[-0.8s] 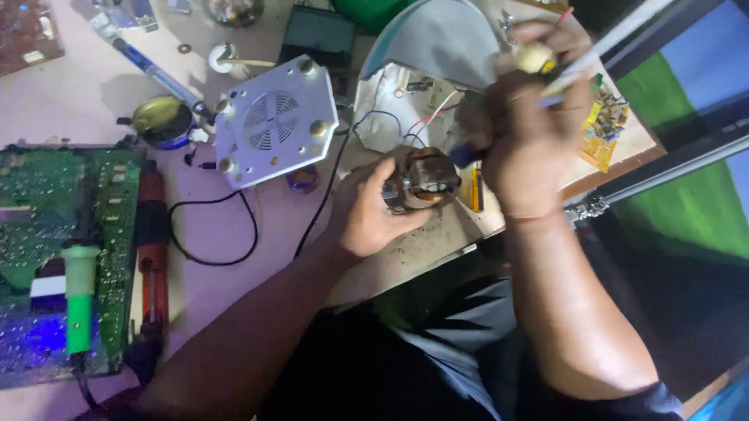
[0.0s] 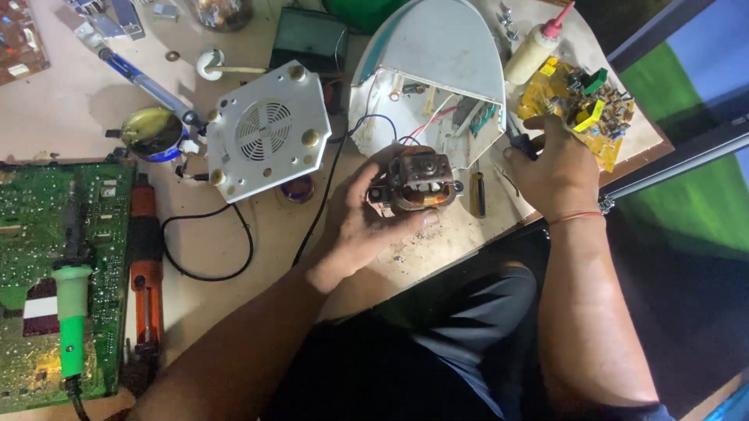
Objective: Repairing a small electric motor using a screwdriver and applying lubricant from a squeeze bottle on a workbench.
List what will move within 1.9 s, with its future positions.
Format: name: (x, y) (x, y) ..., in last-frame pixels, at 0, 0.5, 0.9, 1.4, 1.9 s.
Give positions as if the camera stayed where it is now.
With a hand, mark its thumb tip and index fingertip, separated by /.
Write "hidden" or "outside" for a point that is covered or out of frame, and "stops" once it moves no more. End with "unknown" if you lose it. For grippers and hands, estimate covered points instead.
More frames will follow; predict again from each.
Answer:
small yellow and black screwdriver: (477, 191) (477, 191) (478, 187) (548, 177) (552, 200)
left hand: (420, 233)/(378, 173) (435, 218)/(410, 147) (428, 214)/(403, 160) (426, 222)/(379, 163) (437, 216)/(412, 156)
right hand: (509, 151)/(527, 127) (519, 145)/(531, 125) (465, 204)/(485, 192) (552, 178)/(566, 178) (509, 206)/(503, 205)

